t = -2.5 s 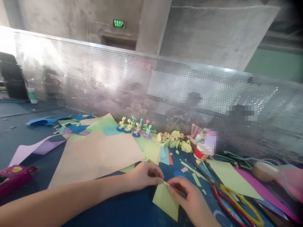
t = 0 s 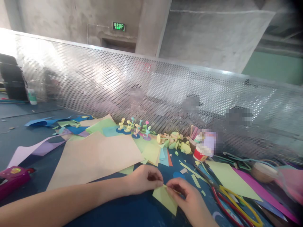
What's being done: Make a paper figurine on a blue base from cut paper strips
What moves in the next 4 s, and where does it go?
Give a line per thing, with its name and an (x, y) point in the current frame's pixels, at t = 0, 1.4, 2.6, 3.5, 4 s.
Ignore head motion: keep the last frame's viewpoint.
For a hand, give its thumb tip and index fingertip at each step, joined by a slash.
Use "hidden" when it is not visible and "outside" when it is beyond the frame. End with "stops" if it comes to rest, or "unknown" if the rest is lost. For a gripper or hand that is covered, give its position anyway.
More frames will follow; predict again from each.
yellow paper rolled into a strip: (166, 198) (167, 192) stops

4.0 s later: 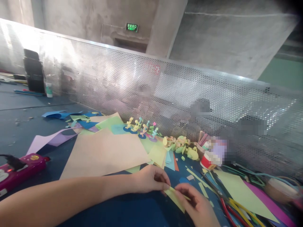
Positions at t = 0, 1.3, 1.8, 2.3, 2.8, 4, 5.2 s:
yellow paper rolled into a strip: (175, 199) (176, 196) (176, 194) (176, 193) (176, 193) (175, 188) (175, 189)
left hand: (171, 189)/(170, 188) (172, 190)/(170, 188) (172, 188)/(170, 187) (173, 188)/(170, 187) (173, 185)/(172, 187) (158, 129)/(156, 127) unknown

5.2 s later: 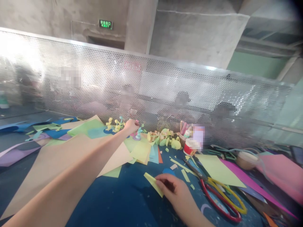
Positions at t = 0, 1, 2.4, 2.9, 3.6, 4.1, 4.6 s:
light blue paper figurine on purple base: (139, 133) (139, 133) (139, 133) (139, 133) (136, 134) (134, 134) (130, 131)

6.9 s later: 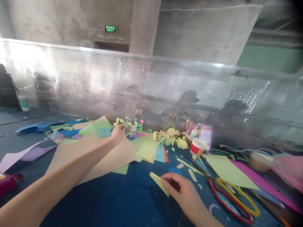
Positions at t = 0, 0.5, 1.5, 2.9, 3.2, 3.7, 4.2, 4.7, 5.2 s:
yellow paper rolled into a strip: (160, 183) (159, 183) (158, 187) (189, 164) stops
flat yellow paper sheet: (147, 150) (147, 150) (147, 150) (147, 150) (147, 150) (149, 151) (150, 151) (160, 167) (156, 165)
left hand: (128, 127)/(128, 127) (159, 183)/(158, 180) (157, 182)/(157, 183) (156, 180)/(157, 183) (156, 179)/(157, 183) (147, 161)/(153, 157) (148, 158)/(151, 160) (151, 160)/(145, 143) (147, 157)/(151, 156)
right hand: (163, 180)/(161, 182) (163, 182)/(160, 182) (162, 185)/(159, 184) (201, 161)/(196, 156) (213, 165)/(213, 171) (207, 161)/(209, 162) (173, 166)/(171, 172) (167, 171)/(160, 175) (177, 162)/(172, 166)

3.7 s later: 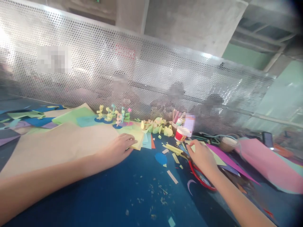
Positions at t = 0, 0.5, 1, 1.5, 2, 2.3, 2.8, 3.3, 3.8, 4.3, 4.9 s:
flat yellow paper sheet: (135, 139) (137, 139) (146, 153) (142, 152) (140, 151) (140, 151) (141, 151) (143, 153) (143, 153) (142, 151) (130, 177)
left hand: (133, 148)/(139, 145) (135, 145)/(137, 147) (137, 146)/(131, 131) (133, 145)/(138, 144) (132, 144)/(137, 142) (132, 144)/(137, 142) (133, 144)/(138, 143) (135, 147)/(139, 144) (134, 147)/(139, 144) (134, 144)/(138, 142) (150, 162)/(149, 165)
right hand: (188, 146)/(190, 147) (159, 151)/(157, 157) (153, 156)/(146, 160) (162, 148)/(158, 152) (160, 150)/(156, 155) (158, 151)/(154, 155) (157, 153)/(154, 155) (161, 151)/(157, 153) (160, 152)/(159, 155) (158, 153)/(159, 157) (151, 160)/(146, 165)

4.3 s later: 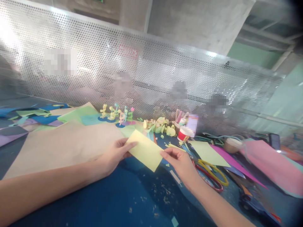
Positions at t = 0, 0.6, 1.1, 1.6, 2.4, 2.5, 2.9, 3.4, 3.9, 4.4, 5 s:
flat yellow paper sheet: (145, 150) (134, 174) (128, 178) (125, 181) (126, 181) (128, 180) (133, 178) (127, 178) (125, 180) (125, 182) (123, 185)
left hand: (137, 142)/(141, 141) (154, 160)/(153, 164) (152, 162)/(146, 164) (151, 167)/(145, 167) (151, 169)/(144, 168) (151, 168)/(144, 168) (151, 165)/(144, 166) (151, 162)/(145, 166) (149, 163)/(143, 167) (149, 166)/(144, 169) (149, 169)/(144, 172)
right hand: (161, 152)/(162, 156) (155, 158)/(150, 164) (155, 159)/(153, 161) (153, 162)/(152, 164) (152, 164)/(150, 166) (152, 164)/(151, 166) (154, 163)/(154, 166) (154, 162)/(154, 165) (155, 161)/(152, 166) (153, 164)/(153, 171) (150, 172)/(154, 172)

